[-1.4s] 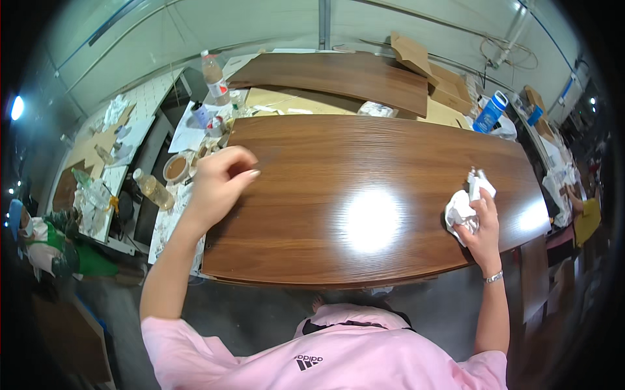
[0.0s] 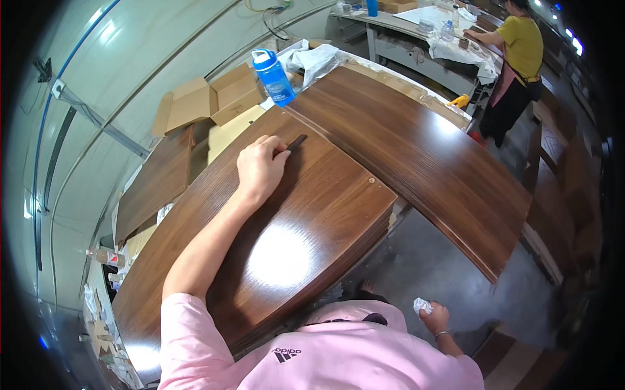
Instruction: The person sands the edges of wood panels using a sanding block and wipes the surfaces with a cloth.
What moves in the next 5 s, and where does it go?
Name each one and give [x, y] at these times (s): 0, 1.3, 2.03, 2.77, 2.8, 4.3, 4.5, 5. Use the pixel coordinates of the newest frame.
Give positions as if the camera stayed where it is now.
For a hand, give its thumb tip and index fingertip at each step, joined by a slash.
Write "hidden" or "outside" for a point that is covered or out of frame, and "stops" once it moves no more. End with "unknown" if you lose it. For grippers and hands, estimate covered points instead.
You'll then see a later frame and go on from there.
white cloth: [422, 306] [425, 294] [422, 291] [425, 294] [425, 295] [414, 295] stops
thin metal scraper blade: [296, 143] [359, 187] [358, 196] hidden hidden [359, 186] stops
left hand: [284, 155]/[283, 153] [341, 198]/[344, 189] [340, 201]/[342, 195] [296, 167]/[298, 168] [328, 189]/[333, 188] [340, 189]/[349, 181] [341, 195]/[351, 185] [340, 194]/[349, 185]
right hand: [422, 312]/[429, 311] [423, 298]/[429, 300] [421, 295]/[427, 297] [422, 299]/[427, 302] [423, 301]/[428, 303] [413, 297]/[418, 298] stops

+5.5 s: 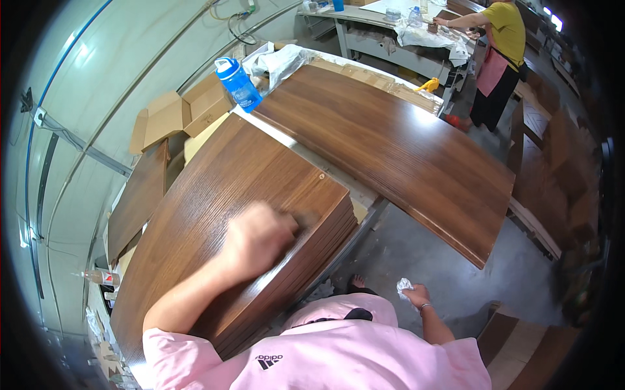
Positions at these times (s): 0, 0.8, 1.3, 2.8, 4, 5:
white cloth: [404, 288] [401, 284] [403, 283] [193, 268] [153, 327] [120, 375]
thin metal scraper blade: [305, 220] [294, 208] [208, 132] hidden hidden hidden
left hand: [281, 228]/[285, 227] [271, 222]/[276, 217] [202, 140]/[203, 141] outside [127, 376]/[126, 373] outside
right hand: [402, 292]/[406, 294] [400, 288]/[406, 289] [401, 285]/[407, 287] [214, 284]/[187, 263] [174, 346]/[159, 329] [111, 347]/[120, 353]

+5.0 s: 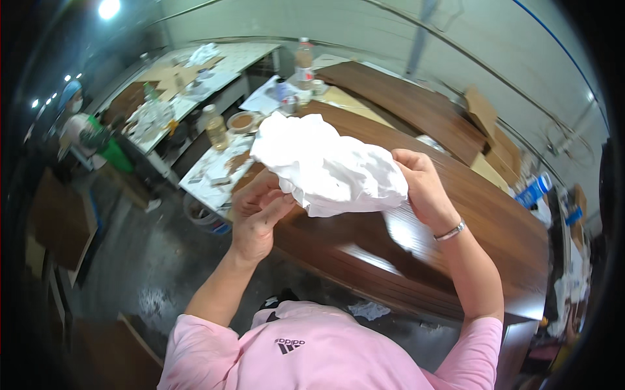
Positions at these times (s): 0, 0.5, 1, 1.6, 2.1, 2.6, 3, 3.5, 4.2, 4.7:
white cloth: [327, 168] [182, 185] [142, 186] [176, 195] [176, 185] [177, 183] [179, 181] [182, 182] [162, 187] [168, 158]
thin metal scraper blade: hidden hidden [157, 176] [199, 175] [199, 175] [199, 175] [199, 175] [199, 175] [199, 175] hidden
plastic bottle of yellowish liquid with white cap: [216, 130] [216, 130] [216, 130] [216, 130] [202, 134] [193, 161] [197, 157] [196, 158] [220, 129] [197, 116]
left hand: [289, 198]/[294, 185] [147, 190]/[151, 183] [127, 188]/[131, 182] [170, 190]/[175, 186] [170, 177]/[175, 175] [168, 172]/[176, 169] [171, 172]/[179, 170] [175, 174]/[183, 172] [151, 184]/[160, 181] [154, 159]/[163, 153]
right hand: [387, 154]/[380, 172] [201, 168]/[208, 167] [165, 196]/[160, 184] [209, 159]/[221, 157] [202, 148]/[206, 133] [206, 164]/[201, 156] [216, 157]/[212, 152] [216, 161]/[213, 156] [222, 143]/[231, 124] [232, 124]/[240, 116]

